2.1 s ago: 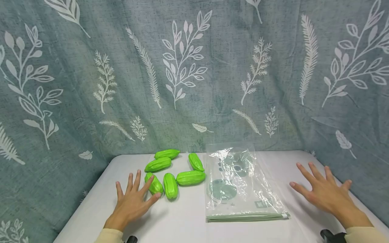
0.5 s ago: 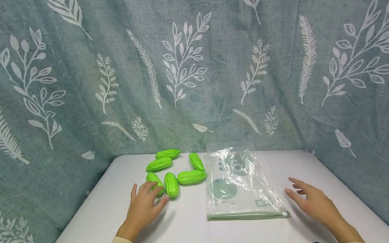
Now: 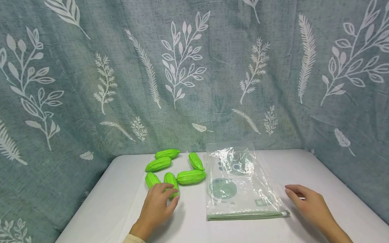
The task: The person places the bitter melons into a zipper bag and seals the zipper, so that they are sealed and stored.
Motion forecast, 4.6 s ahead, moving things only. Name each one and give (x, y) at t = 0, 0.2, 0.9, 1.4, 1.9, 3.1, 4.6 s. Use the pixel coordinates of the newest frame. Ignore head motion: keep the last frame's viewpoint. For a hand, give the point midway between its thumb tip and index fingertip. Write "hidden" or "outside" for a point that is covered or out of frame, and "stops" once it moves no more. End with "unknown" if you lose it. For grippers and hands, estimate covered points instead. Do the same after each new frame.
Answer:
left hand: (183, 191) (191, 192) (217, 197) (234, 206) (241, 208) (240, 204) (255, 219)
right hand: (286, 185) (285, 186) (273, 191) (268, 194) (264, 198) (265, 203) (261, 200)

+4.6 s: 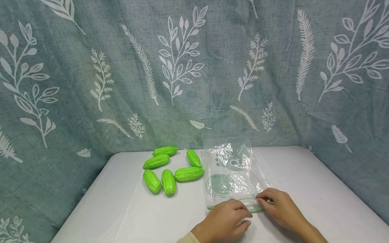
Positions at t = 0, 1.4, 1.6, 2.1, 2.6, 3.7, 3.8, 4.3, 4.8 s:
left hand: (252, 215) (245, 202) (244, 200) (242, 196) (242, 194) (246, 205) (247, 209) stops
right hand: (258, 197) (262, 189) (263, 192) (268, 196) (265, 196) (261, 190) (262, 189) (261, 186) (259, 187)

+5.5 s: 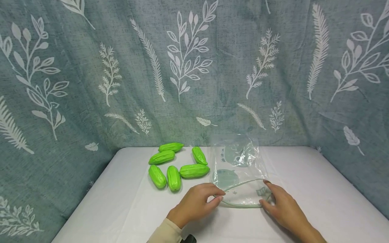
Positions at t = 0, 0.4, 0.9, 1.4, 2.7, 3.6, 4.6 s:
green bitter melon: (157, 176) (157, 176) (157, 176) (157, 176) (158, 177) (158, 176) (152, 169)
left hand: (227, 193) (198, 178) (172, 168) (159, 165) (160, 170) (162, 170) (153, 164)

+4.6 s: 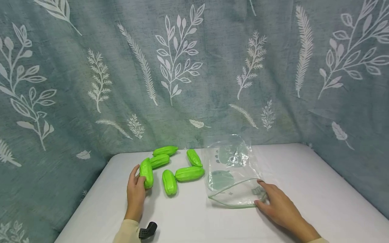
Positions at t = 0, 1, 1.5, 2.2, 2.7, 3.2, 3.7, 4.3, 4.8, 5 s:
green bitter melon: (146, 173) (156, 169) (170, 170) (177, 173) (180, 174) (189, 177) (196, 181) (206, 186) (211, 189) (214, 189)
left hand: (147, 169) (162, 165) (175, 167) (182, 171) (184, 171) (190, 174) (197, 177) (205, 181) (210, 184) (213, 186)

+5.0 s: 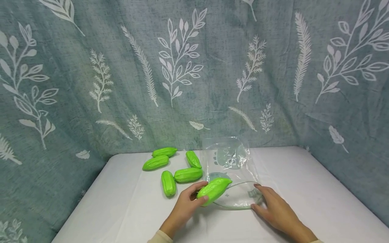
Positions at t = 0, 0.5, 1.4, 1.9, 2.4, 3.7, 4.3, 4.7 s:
green bitter melon: (213, 190) (221, 192) (227, 197) (229, 201) (231, 201) (237, 199) (239, 196) (240, 195)
left hand: (212, 187) (220, 190) (224, 197) (229, 201) (232, 201) (239, 198) (244, 198) (247, 197)

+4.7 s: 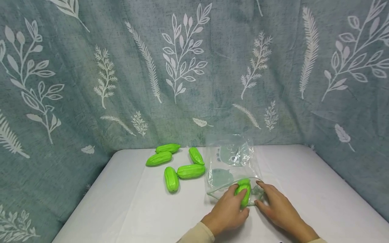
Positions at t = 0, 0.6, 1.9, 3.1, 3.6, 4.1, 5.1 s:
green bitter melon: (243, 192) (245, 192) (245, 189) (244, 184) (244, 182) (243, 179) (242, 174)
left hand: (250, 195) (253, 203) (254, 206) (256, 202) (259, 208) (256, 206) (259, 203)

